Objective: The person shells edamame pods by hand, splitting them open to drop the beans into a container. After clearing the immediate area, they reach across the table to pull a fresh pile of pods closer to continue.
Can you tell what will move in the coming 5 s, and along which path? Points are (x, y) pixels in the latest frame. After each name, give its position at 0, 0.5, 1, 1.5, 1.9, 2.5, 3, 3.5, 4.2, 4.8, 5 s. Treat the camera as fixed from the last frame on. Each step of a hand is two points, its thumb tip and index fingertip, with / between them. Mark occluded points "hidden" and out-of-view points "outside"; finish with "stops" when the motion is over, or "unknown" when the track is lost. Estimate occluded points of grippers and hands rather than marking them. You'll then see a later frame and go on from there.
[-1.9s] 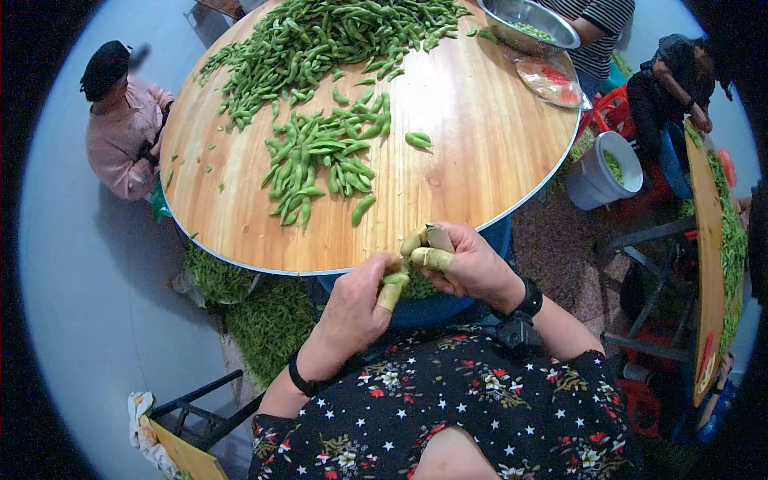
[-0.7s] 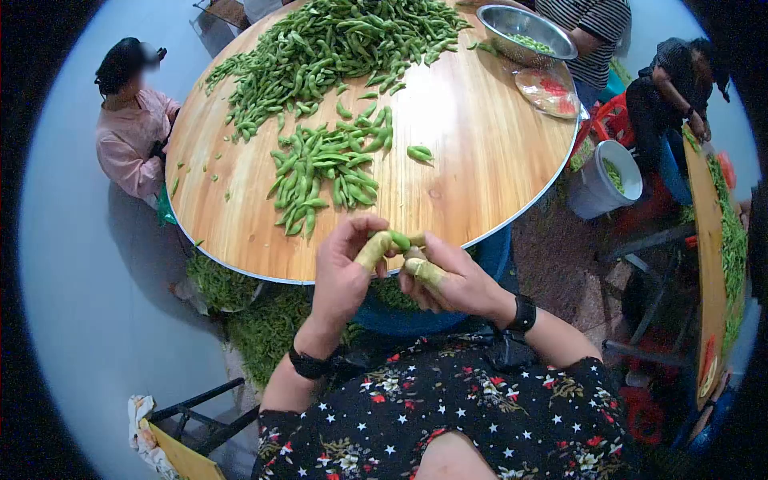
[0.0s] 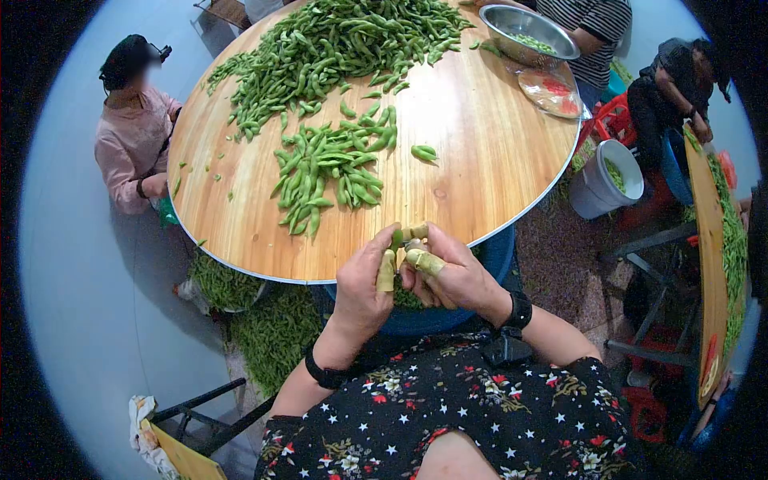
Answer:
small wooden-handled knife: (415, 250) (419, 267) (428, 284) (424, 255) (416, 281) (405, 254) (408, 253) (435, 287) (422, 261) (418, 287) (418, 284)
green edamame pod: (397, 239) (407, 260) (400, 251) (408, 261) (361, 302) hidden hidden hidden hidden hidden hidden
green edamame pod: (314, 223) (314, 223) (314, 223) (314, 223) (314, 223) (353, 229) (388, 240) (403, 260) (410, 271) hidden hidden
left hand: (389, 255)/(392, 225) (392, 272)/(400, 235) (392, 268)/(390, 250) (394, 280)/(400, 255) (347, 316)/(350, 297) (343, 241)/(339, 228) (375, 261)/(380, 232) (394, 277)/(397, 248) (398, 288)/(405, 261) (300, 242)/(295, 224) (314, 177)/(308, 167)
right hand: (410, 250)/(401, 248) (410, 269)/(400, 265) (408, 255)/(401, 263) (412, 266)/(413, 246) (426, 287)/(419, 278) (399, 263)/(387, 260) (403, 254)/(394, 256) (415, 261)/(404, 264) (416, 278)/(418, 255) (428, 297)/(427, 285) (421, 297)/(422, 284)

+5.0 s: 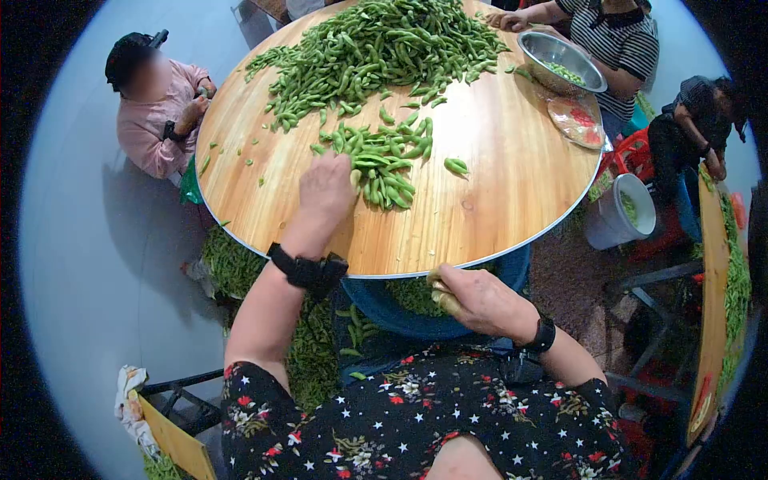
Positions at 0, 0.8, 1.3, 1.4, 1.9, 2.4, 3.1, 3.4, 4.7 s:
small wooden-handled knife: (440, 287) (442, 257) (447, 256) (450, 265) (461, 304) (463, 278) (474, 275) (469, 270) (467, 268)
green edamame pod: hidden (423, 232) (434, 242) (438, 254) (438, 279) (443, 273) (422, 274) (426, 274) (433, 264)
left hand: (350, 175)/(345, 164) (407, 249)/(416, 225) (412, 262)/(424, 234) (413, 274)/(428, 246) (432, 293)/(433, 270) (429, 284)/(431, 273) (423, 276)/(421, 270) (427, 278)/(426, 266) (424, 280)/(418, 272)
right hand: (442, 299)/(444, 287) (434, 237)/(423, 240) (440, 256)/(429, 253) (445, 266)/(434, 264) (447, 282)/(436, 290) (450, 284)/(452, 277) (466, 282)/(459, 268) (448, 280)/(446, 270) (445, 268)/(445, 258)

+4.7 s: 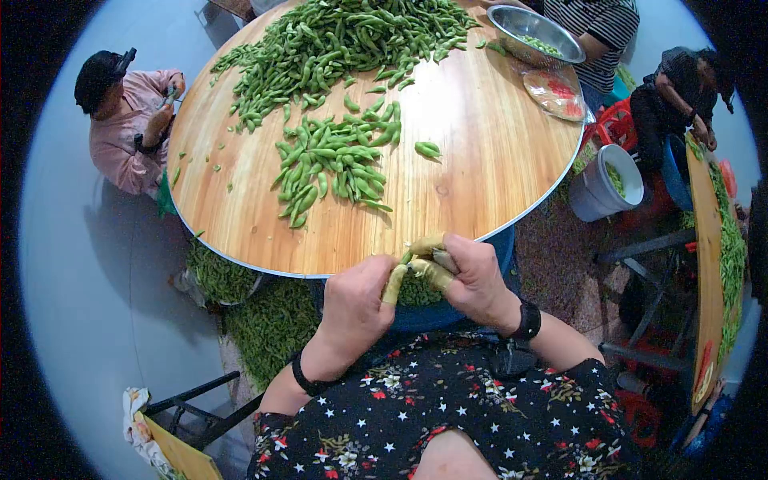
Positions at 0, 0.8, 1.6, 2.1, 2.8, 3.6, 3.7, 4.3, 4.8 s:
small wooden-handled knife: (444, 260) (438, 276) (420, 213) (409, 243) (444, 286) (443, 256) (436, 262) (438, 262) (421, 257)
green edamame pod: (407, 258) (383, 316) hidden hidden hidden hidden hidden hidden hidden
green edamame pod: hidden hidden (289, 155) (395, 230) (414, 261) (421, 259) (421, 276) hidden hidden
green edamame pod: hidden hidden hidden hidden hidden hidden hidden (322, 148) (396, 252)
left hand: (399, 276)/(393, 268) (377, 329)/(375, 312) (282, 159)/(288, 144) (375, 246)/(380, 224) (397, 258)/(414, 243) (409, 276)/(412, 258) (413, 285)/(418, 268) (313, 158)/(322, 149) (382, 268)/(392, 245)
right hand: (420, 261)/(419, 251) (425, 296)/(422, 284) (418, 215)/(401, 208) (405, 244)/(389, 241) (430, 256)/(414, 260) (425, 269)/(431, 249) (426, 274)/(433, 258) (432, 270)/(433, 268) (416, 262)/(411, 262)

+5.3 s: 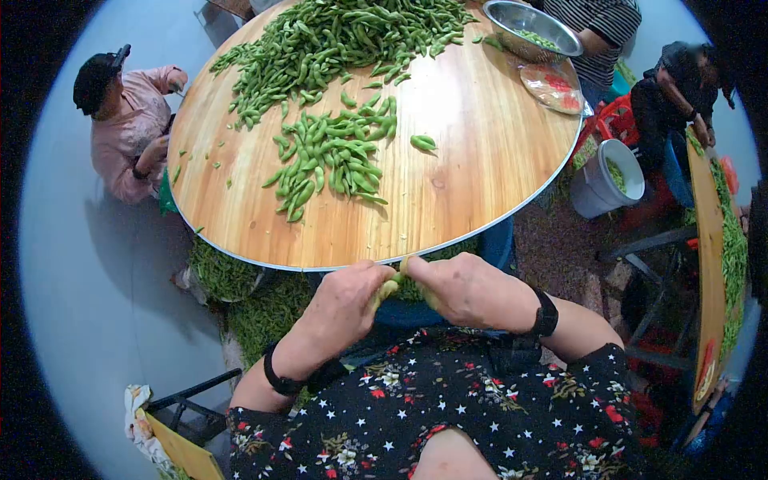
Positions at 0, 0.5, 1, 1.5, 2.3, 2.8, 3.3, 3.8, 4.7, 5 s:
small wooden-handled knife: (422, 257) (429, 266) (430, 277) (431, 289) (425, 278) (432, 274) (418, 241) (424, 244) (438, 283) (433, 263)
green edamame pod: hidden hidden hidden hidden hidden (339, 129) (406, 225) (408, 226) (416, 248) (413, 252)
left hand: (385, 291)/(393, 277) (388, 281)/(391, 269) (389, 296)/(399, 277) (390, 296)/(404, 274) (332, 308)/(321, 297) (331, 134)/(334, 127) (391, 231)/(389, 216) (395, 245)/(400, 217) (415, 269)/(409, 251) (399, 254)/(404, 250)
right hand: (424, 290)/(422, 274) (423, 272)/(414, 269) (426, 289)/(420, 274) (417, 280)/(411, 284) (422, 286)/(428, 273) (428, 282)/(421, 270) (414, 241)/(401, 239) (421, 247)/(409, 244) (424, 265)/(421, 270) (427, 271)/(434, 264)

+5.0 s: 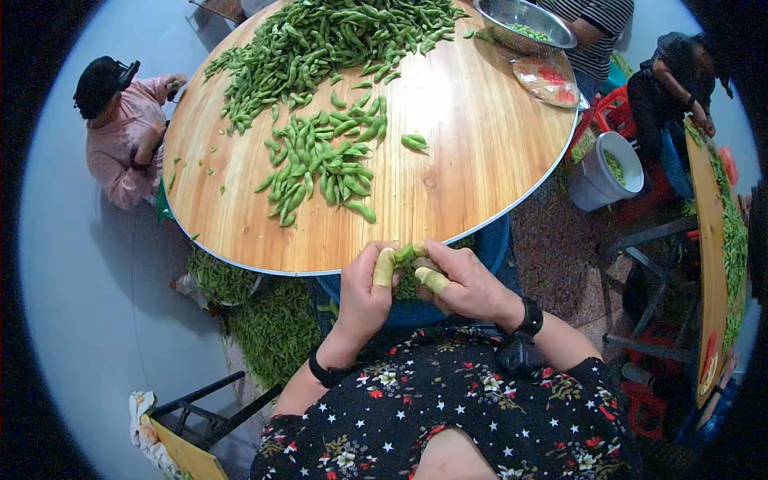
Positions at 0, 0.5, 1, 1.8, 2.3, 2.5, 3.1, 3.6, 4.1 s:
small wooden-handled knife: (425, 265) (419, 271) (423, 262) (417, 270) (424, 255) (424, 261) (426, 282) (425, 247) (432, 220)
green edamame pod: (404, 254) (408, 280) (415, 273) hidden hidden hidden hidden hidden hidden
green edamame pod: (360, 210) (360, 210) (360, 210) (368, 217) (402, 248) (395, 261) (409, 295) (401, 246) (408, 236)
left hand: (391, 257)/(396, 252) (405, 292)/(409, 273) (397, 288)/(407, 273) (357, 230)/(371, 214) (385, 265)/(388, 249) (389, 272)/(392, 257) (391, 300)/(400, 286) (389, 263)/(396, 247) (395, 252)/(398, 236)
right hand: (419, 273)/(426, 266) (412, 281)/(420, 267) (433, 273)/(434, 264) (419, 284)/(414, 271) (418, 265)/(408, 247) (421, 281)/(424, 263) (423, 287)/(416, 298) (408, 252)/(410, 249) (407, 236)/(403, 228)

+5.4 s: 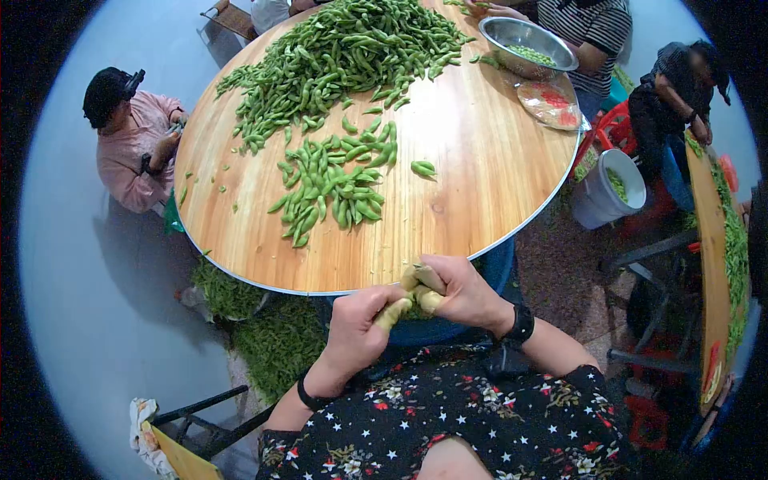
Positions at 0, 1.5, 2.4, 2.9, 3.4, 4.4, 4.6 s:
small wooden-handled knife: (428, 278) (428, 287) (446, 324) (440, 311) (432, 279) (431, 297) (432, 289)
green edamame pod: hidden (421, 273) (413, 295) (414, 280) (412, 268) hidden hidden
left hand: (400, 303)/(400, 295) (407, 285)/(408, 270) (398, 301)/(415, 289) (403, 288)/(405, 278) (400, 276)/(403, 265) (363, 271)/(370, 248) (370, 159)/(370, 151)
right hand: (418, 295)/(413, 286) (427, 289)/(418, 292) (428, 296)/(413, 299) (424, 286)/(415, 290) (424, 277)/(424, 285) (438, 306)/(438, 295) (435, 302)/(435, 289)

